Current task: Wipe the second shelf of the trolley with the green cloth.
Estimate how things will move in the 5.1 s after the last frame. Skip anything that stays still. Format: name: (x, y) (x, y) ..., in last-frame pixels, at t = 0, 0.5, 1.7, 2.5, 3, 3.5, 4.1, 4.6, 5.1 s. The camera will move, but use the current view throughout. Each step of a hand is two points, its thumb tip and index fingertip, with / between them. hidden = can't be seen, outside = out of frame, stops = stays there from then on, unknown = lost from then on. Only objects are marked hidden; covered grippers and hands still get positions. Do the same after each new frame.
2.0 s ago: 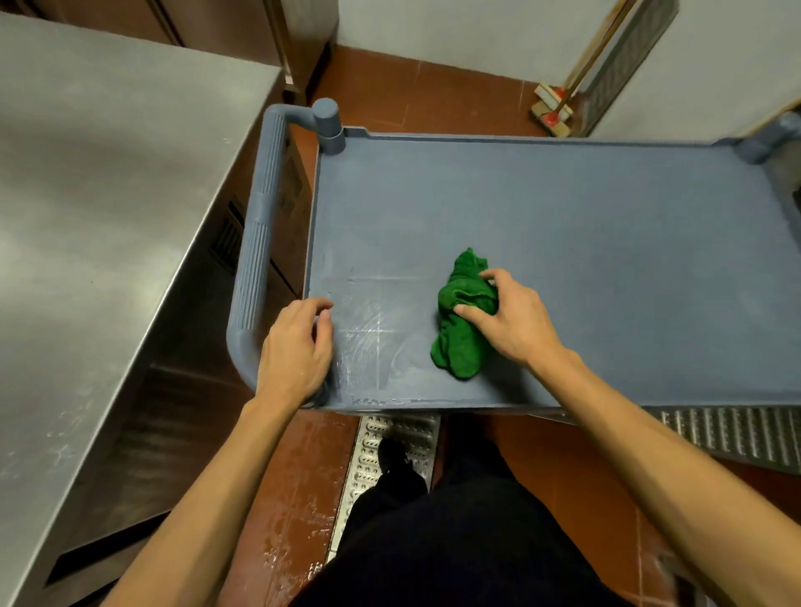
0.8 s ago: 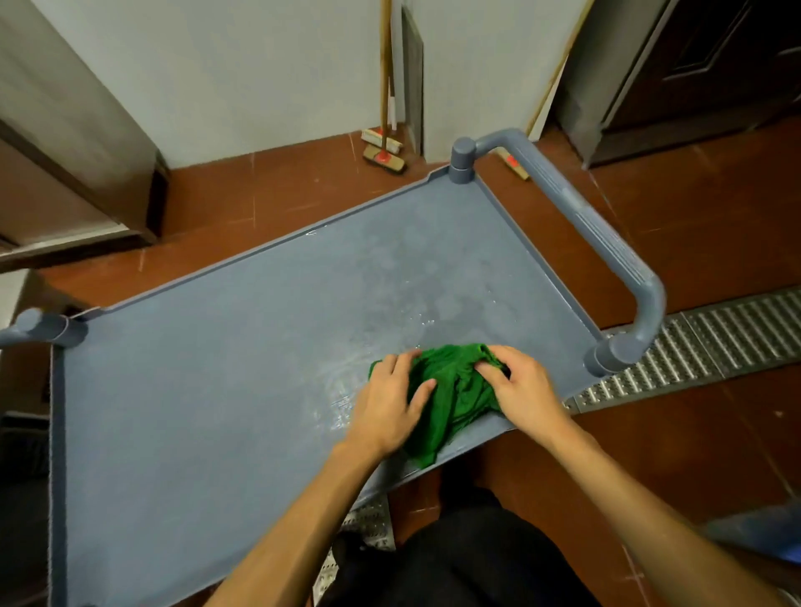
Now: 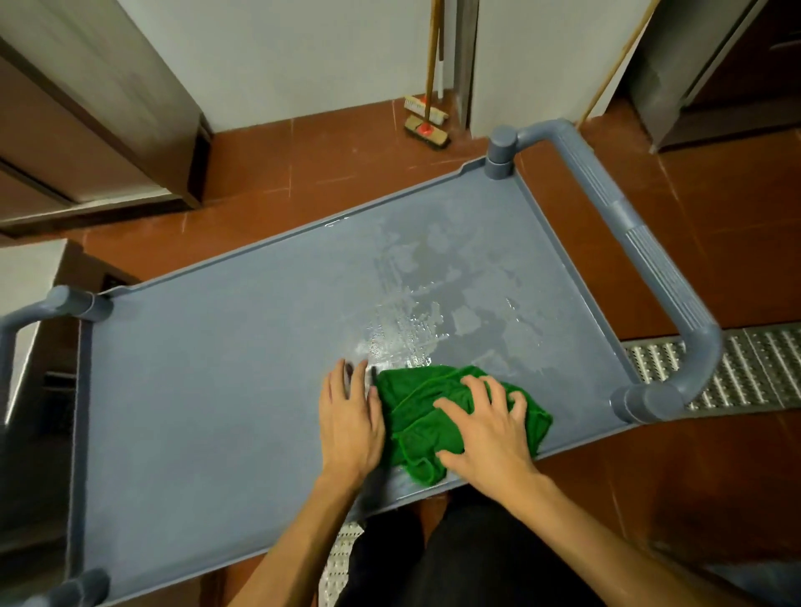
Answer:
green cloth: (448, 419) (445, 417) (437, 400) (405, 279) (371, 219) (333, 224) (374, 217) (481, 194) (384, 249)
left hand: (368, 388)/(362, 369) (375, 392)/(368, 386) (311, 242)/(320, 220) (304, 247)/(311, 224) (293, 253)/(303, 225) (291, 251)/(298, 235) (295, 246)/(303, 220) (312, 245)/(309, 213) (308, 245)/(310, 215)
right hand: (441, 481)/(444, 421) (458, 437)/(443, 414) (453, 404)/(433, 384) (420, 276)/(393, 266) (378, 219)/(368, 193) (296, 235)/(310, 232) (378, 226)/(377, 213) (491, 205)/(500, 187) (365, 280)/(369, 267)

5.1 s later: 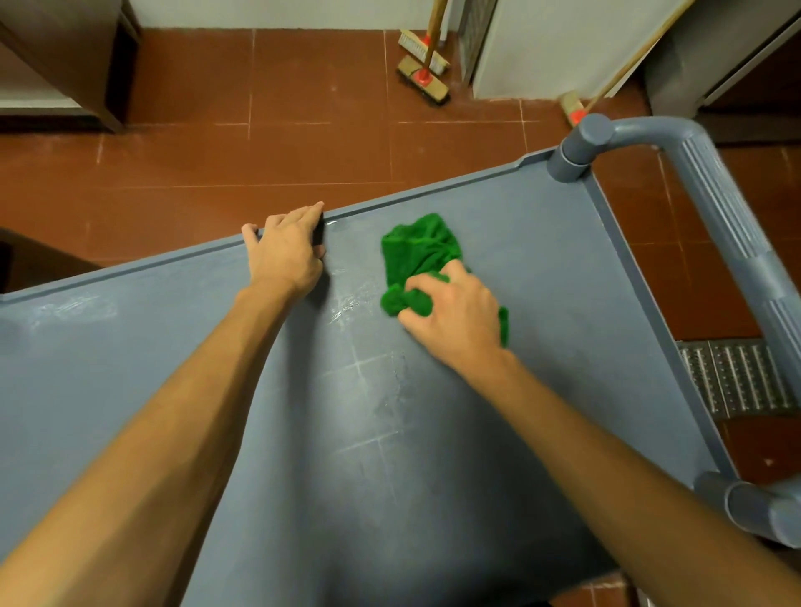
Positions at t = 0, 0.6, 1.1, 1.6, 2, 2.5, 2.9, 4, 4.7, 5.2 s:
green cloth: (432, 273) (319, 423) (481, 367) (614, 362) (597, 336) (466, 382) (415, 527) (597, 460) (514, 556) (451, 574)
grey three-shelf trolley: (313, 400) (313, 400) (313, 400) (313, 400) (313, 400) (313, 400) (313, 400) (313, 400) (313, 400) (327, 409)
left hand: (313, 245)/(316, 199) (312, 247)/(320, 215) (313, 246)/(316, 214) (374, 304)/(369, 253) (346, 443)/(361, 393) (324, 448)/(348, 376) (327, 468)/(349, 392) (360, 586)/(359, 532) (356, 582)/(352, 540) (361, 585)/(363, 537)
right hand: (402, 314)/(407, 294) (308, 484)/(302, 457) (505, 414)/(506, 384) (635, 387)/(644, 358) (605, 331)/(620, 307) (435, 435)/(436, 396) (399, 590)/(378, 561) (622, 489)/(621, 451) (497, 606)/(496, 586) outside

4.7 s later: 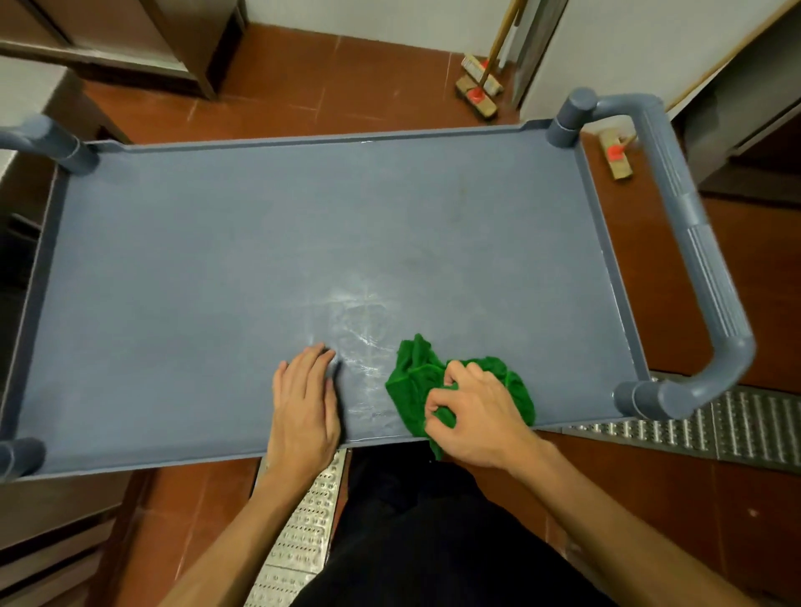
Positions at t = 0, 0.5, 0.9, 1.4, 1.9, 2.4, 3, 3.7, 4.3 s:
green cloth: (451, 390) (399, 391) (398, 365) (390, 318) (388, 205) (379, 232) (381, 252) (462, 265) (429, 384)
grey three-shelf trolley: (332, 282) (333, 284) (341, 262) (344, 225) (343, 190) (338, 181) (334, 178) (338, 346) (338, 346)
left hand: (326, 383)/(330, 357) (329, 386)/(339, 359) (329, 354)/(341, 331) (327, 307)/(335, 286) (342, 254)/(336, 231) (339, 231)/(330, 213) (325, 219)/(315, 210) (418, 217)/(477, 239) (418, 339)/(440, 362)
right hand: (428, 416)/(432, 416) (361, 430)/(372, 418) (364, 387)/(372, 384) (356, 335)/(366, 333) (392, 183)/(398, 180) (356, 227)/(348, 217) (397, 240)/(387, 233) (456, 206)/(447, 192) (416, 401)/(447, 343)

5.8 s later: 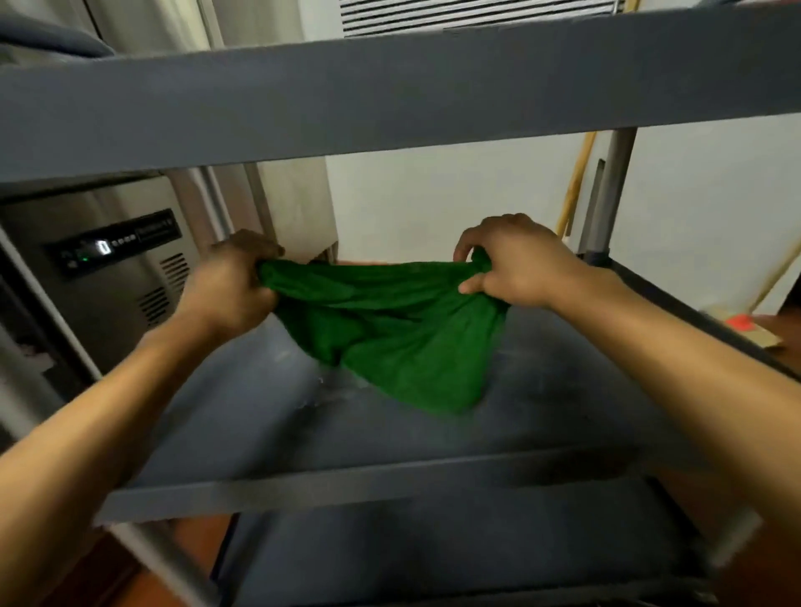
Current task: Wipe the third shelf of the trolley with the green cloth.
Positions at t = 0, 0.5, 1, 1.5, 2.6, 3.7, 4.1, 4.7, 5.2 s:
green cloth: (394, 325) (381, 353) (404, 364) (431, 359) (427, 375) (347, 302) (327, 284) (322, 329) (323, 341)
left hand: (283, 282)/(281, 269) (229, 303)/(248, 287) (356, 290)/(365, 292) (377, 324)/(376, 305) (392, 288)/(378, 277) unknown
right hand: (458, 286)/(456, 257) (513, 314)/(478, 288) (470, 375)/(466, 350) (463, 240)/(445, 225) (479, 327)/(483, 297) unknown

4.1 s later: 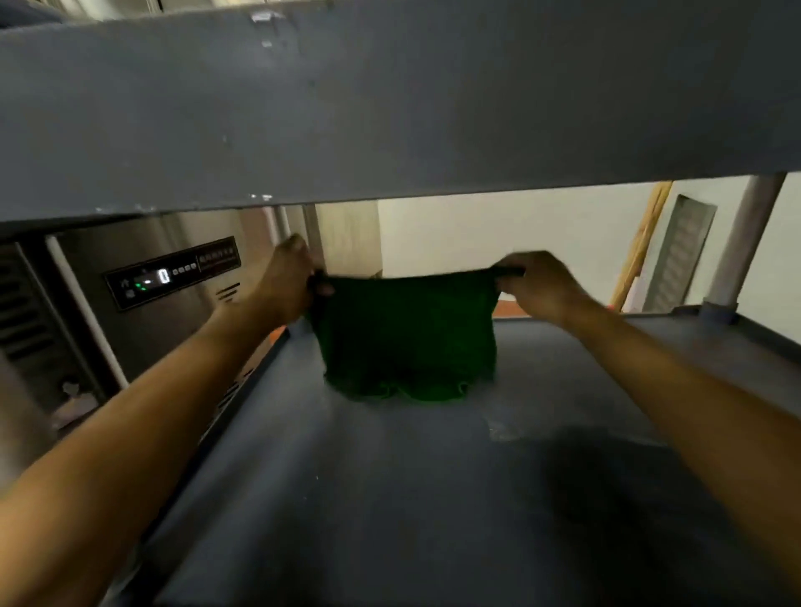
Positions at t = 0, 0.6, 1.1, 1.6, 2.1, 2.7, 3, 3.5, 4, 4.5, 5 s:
green cloth: (407, 333) (392, 383) (394, 399) (394, 423) (365, 443) (374, 442) (383, 462) (414, 549) (453, 594) (458, 562) (487, 496)
left hand: (320, 292)/(315, 285) (379, 381)/(379, 353) (385, 392)/(377, 379) (378, 432)/(366, 413) outside/(457, 507) outside/(430, 458) outside/(408, 452) outside/(426, 519) outside/(461, 541) (415, 499)/(407, 459) (440, 457)/(440, 437)
right hand: (500, 279)/(486, 279) (411, 372)/(416, 344) (421, 387)/(424, 376) (426, 426)/(419, 404) (421, 437)/(415, 409) (425, 453)/(403, 426) (421, 481)/(398, 451) (451, 567)/(404, 543) outside/(453, 578) (481, 478)/(479, 435) (427, 546)/(411, 496)

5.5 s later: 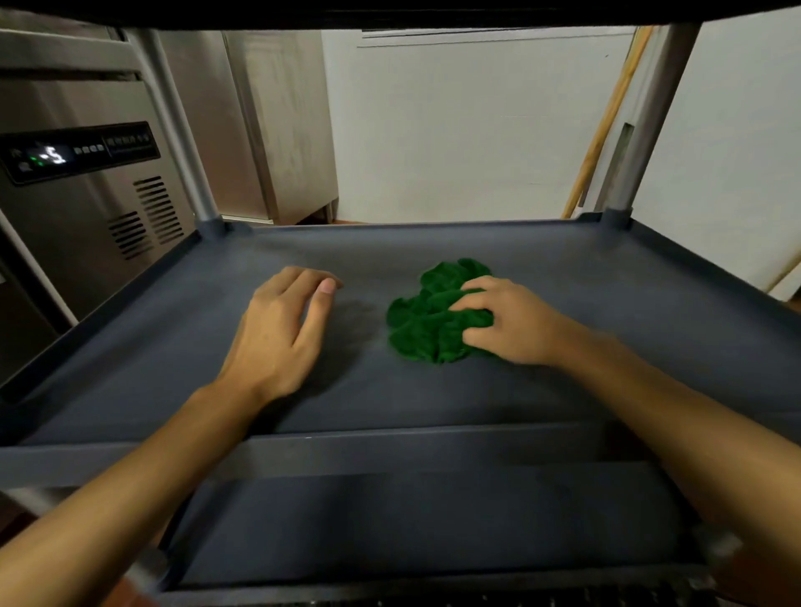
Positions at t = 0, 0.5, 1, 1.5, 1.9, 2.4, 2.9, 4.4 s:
green cloth: (441, 313) (602, 312) (652, 314) (618, 331) (496, 368) (461, 374) (665, 356) (331, 324)
left hand: (324, 281)/(338, 286) (320, 284)/(336, 293) (496, 295)/(481, 285) (495, 276)/(493, 274) (499, 264)/(496, 272) (455, 249)/(452, 278) (478, 280)/(469, 303) (403, 266)/(409, 280)
right hand: (460, 333)/(446, 305) (628, 343)/(615, 315) (647, 335)/(662, 287) (614, 353)/(607, 318) (483, 395)/(462, 357) (453, 401)/(436, 365) (698, 387)/(680, 357) (374, 354)/(358, 326)

